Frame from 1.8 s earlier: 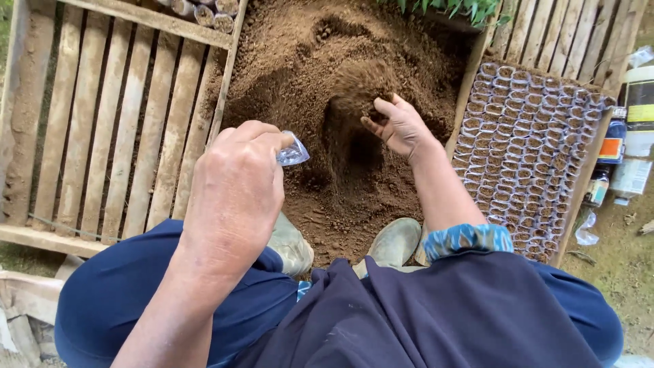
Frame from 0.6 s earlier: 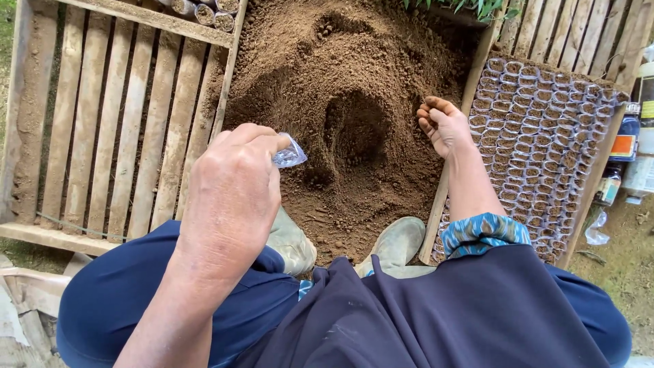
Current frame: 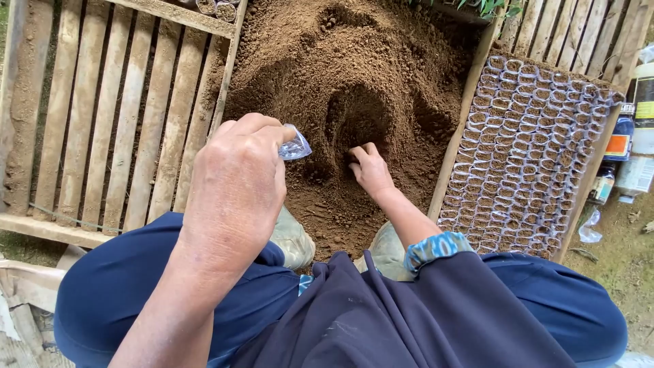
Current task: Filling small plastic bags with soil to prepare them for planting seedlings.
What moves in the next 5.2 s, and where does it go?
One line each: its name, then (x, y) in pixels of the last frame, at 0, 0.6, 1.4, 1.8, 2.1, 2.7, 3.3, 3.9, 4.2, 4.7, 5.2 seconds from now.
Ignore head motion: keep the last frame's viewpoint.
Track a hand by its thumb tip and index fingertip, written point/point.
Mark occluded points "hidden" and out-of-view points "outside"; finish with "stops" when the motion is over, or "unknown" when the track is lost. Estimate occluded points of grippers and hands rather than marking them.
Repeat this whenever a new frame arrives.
small clear plastic seedling bag: (294, 145) (293, 145) (285, 140) (264, 129) (265, 129) (264, 133) (274, 131) (276, 139) (285, 140) (287, 138) (289, 143)
left hand: (274, 147)/(295, 131) (271, 145)/(294, 131) (259, 144)/(284, 126) (230, 133)/(261, 115) (237, 134)/(264, 118) (237, 140)/(262, 119) (247, 133)/(273, 119) (253, 137)/(274, 125) (260, 139)/(283, 126) (265, 140)/(285, 124) (265, 143)/(286, 128)
right hand: (352, 163)/(352, 152) (355, 170)/(350, 163) (352, 135)/(343, 128) (369, 174)/(360, 168) (354, 111)/(353, 104) (329, 158)/(310, 170) (397, 76)/(367, 54) (387, 99)/(377, 101) (361, 175)/(342, 194) (387, 81)/(352, 84) (412, 55)/(395, 52)

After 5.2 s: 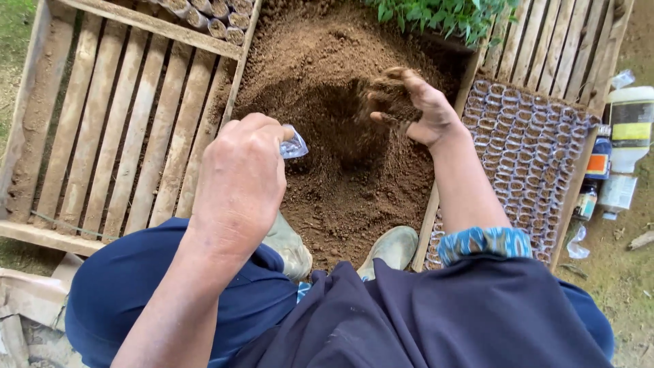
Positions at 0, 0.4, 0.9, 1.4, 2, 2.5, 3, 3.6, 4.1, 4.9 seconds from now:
small clear plastic seedling bag: (293, 144) (291, 146) (298, 143) (285, 136) (256, 127) (262, 129) (270, 135) (268, 135) (248, 126) (235, 102)
left hand: (272, 143)/(291, 130) (271, 145)/(291, 133) (273, 151)/(295, 131) (261, 139)/(283, 124) (227, 134)/(255, 115) (235, 135)/(261, 116) (243, 140)/(270, 122) (240, 139)/(266, 123) (217, 128)/(246, 111) (204, 106)/(224, 83)
right hand: (404, 73)/(389, 71) (418, 155)/(400, 174) (409, 108)/(380, 122) (396, 72)/(380, 75) (382, 63)/(380, 65) (357, 178)/(352, 164) (353, 193)/(350, 189) (380, 162)/(390, 149) (372, 137)/(370, 138) (258, 154)/(249, 151)

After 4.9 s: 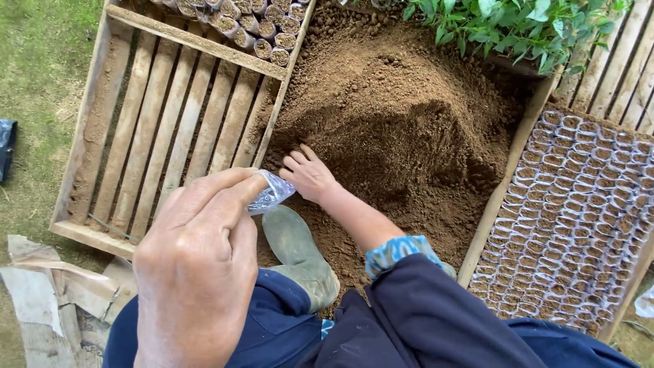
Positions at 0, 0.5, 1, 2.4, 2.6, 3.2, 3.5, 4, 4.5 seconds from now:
small clear plastic seedling bag: (272, 192) (298, 225) (335, 246) (298, 301) outside (350, 199) (379, 160) (383, 175) (381, 163)
left hand: (240, 195)/(263, 174) (264, 235)/(294, 205) (301, 253)/(330, 225) (276, 299)/(299, 276) outside (334, 199)/(348, 194) (365, 160)/(378, 157) (367, 168)/(380, 170) (370, 162)/(385, 159)
right hand: (294, 179)/(286, 175) (380, 160)/(366, 155) (431, 118)/(420, 117) (488, 84)/(461, 58) (534, 75)/(496, 72) (443, 178)/(433, 175) (428, 164)/(419, 152) (400, 178)/(399, 175) (395, 182)/(392, 156)

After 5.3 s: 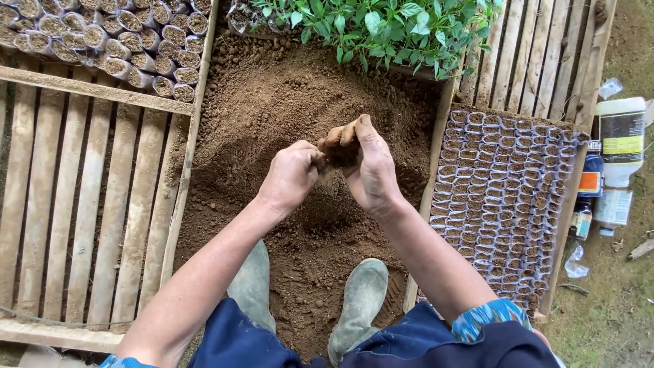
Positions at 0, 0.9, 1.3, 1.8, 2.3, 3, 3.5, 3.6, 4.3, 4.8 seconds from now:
left hand: (315, 170)/(323, 167) (304, 167)/(317, 158) (301, 168)/(313, 168) (299, 168)/(315, 160) (305, 169)/(319, 158) (306, 172)/(316, 157) (306, 172)/(316, 157) (306, 172)/(316, 157) (314, 178)/(322, 156) (331, 194)/(331, 145)
right hand: (368, 117)/(347, 141) (326, 173)/(317, 164) (324, 172)/(326, 171) (369, 158)/(371, 139) (347, 165)/(346, 154) (345, 147)/(341, 139) (350, 179)/(344, 167) (346, 168)/(338, 158) (330, 184)/(319, 168) (328, 172)/(332, 163)

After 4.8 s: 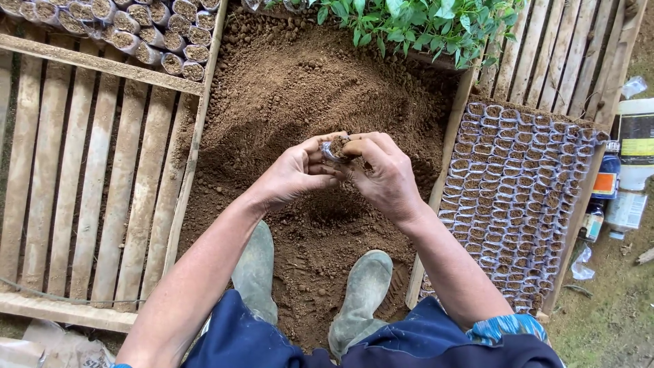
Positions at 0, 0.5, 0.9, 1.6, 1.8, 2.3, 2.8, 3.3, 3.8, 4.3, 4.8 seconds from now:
small clear plastic seedling bag: (333, 150) (323, 168) (327, 175) (319, 180) (320, 186) (312, 175) (311, 171) (324, 170) (320, 168) (328, 170) (326, 184)
left hand: (341, 185)/(343, 134) (339, 188)/(342, 164) (336, 192)/(335, 173) (333, 192)/(342, 169) (333, 204)/(342, 180) (324, 191)/(331, 165) (328, 184)/(329, 161) (339, 183)/(340, 158) (337, 180)/(338, 160) (333, 191)/(335, 163) (318, 176)/(337, 171)
right hand: (341, 161)/(345, 152) (328, 188)/(322, 165) (341, 185)/(333, 176) (343, 193)/(324, 180) (332, 202)/(324, 191) (358, 133)/(351, 112) (366, 152)/(356, 137) (394, 115)/(374, 131) (337, 176)/(325, 166) (336, 178)/(338, 173) (336, 182)/(335, 185)

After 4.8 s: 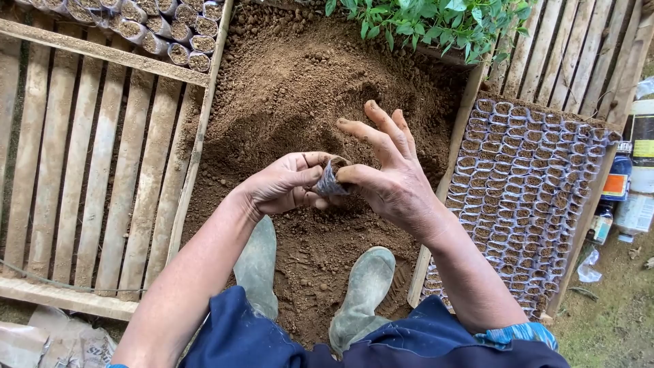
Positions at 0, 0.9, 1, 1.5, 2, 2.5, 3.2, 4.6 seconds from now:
small clear plastic seedling bag: (331, 178) (331, 164) (331, 164) (334, 179) (339, 178) (334, 196) (330, 187) (323, 168)
left hand: (323, 169)/(342, 165) (336, 177)/(340, 142) (336, 177)/(339, 143) (340, 191)/(343, 137) (340, 192)/(346, 143) (342, 209)/(350, 191) (337, 206)/(346, 198) (336, 182)/(340, 158)
right hand: (342, 176)/(340, 178) (345, 185)/(340, 172) (343, 185)/(332, 169) (340, 180)/(338, 167) (356, 166)/(355, 155) (339, 188)/(341, 181) (347, 197)/(354, 188) (403, 120)/(386, 128)

